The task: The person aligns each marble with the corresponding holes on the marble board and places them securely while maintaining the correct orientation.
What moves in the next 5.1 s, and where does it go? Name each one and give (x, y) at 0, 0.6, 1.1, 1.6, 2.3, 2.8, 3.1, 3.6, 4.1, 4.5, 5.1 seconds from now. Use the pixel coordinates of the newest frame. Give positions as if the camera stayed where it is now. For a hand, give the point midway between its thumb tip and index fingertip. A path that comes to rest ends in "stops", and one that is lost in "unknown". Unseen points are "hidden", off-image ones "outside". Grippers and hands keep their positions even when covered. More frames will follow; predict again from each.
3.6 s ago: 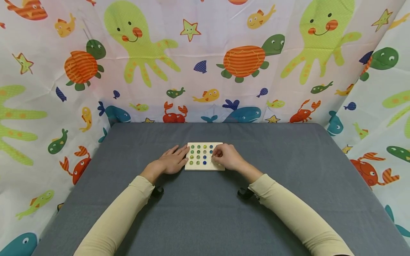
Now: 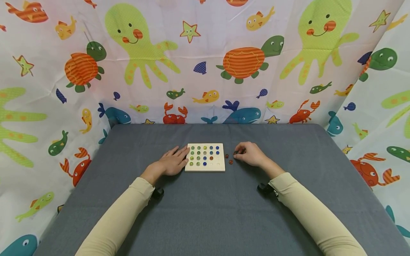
red marble: (235, 154) (235, 153) (235, 154) (235, 154) (230, 155) (223, 156) (219, 157) (215, 159) (212, 162) stops
right hand: (236, 154) (236, 153) (236, 154) (236, 155) (230, 156) (223, 157) (220, 158) (215, 161) (212, 163) stops

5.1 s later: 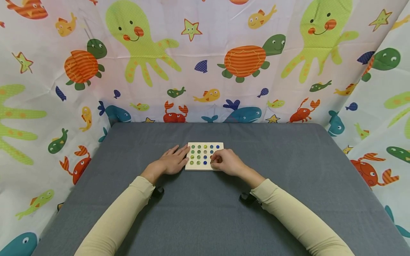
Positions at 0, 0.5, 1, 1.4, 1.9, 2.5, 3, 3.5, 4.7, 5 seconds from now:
red marble: (232, 160) (232, 160) (232, 160) (232, 160) (232, 160) (232, 160) (232, 160) (231, 160) (232, 153) (227, 152)
right hand: (213, 163) (214, 162) (221, 160) (228, 159) (233, 158) (233, 160) (232, 161) (232, 161) (233, 154) (228, 152)

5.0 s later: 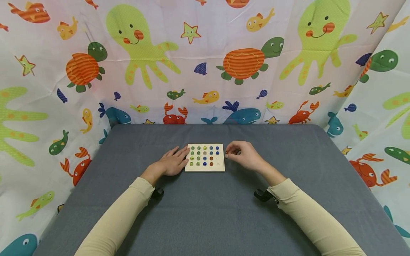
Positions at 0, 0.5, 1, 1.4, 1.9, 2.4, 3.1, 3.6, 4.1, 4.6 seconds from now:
red marble: (226, 154) (220, 155) (218, 157) stops
right hand: (227, 153) (221, 156) (219, 158) (219, 159) (218, 159) (224, 158) (229, 155) stops

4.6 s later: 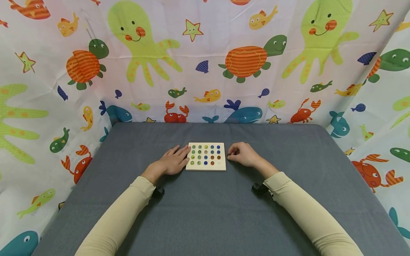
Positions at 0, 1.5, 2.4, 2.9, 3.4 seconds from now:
red marble: (228, 155) (228, 157) (220, 161) stops
right hand: (229, 156) (229, 158) (220, 163) (219, 163) (223, 160)

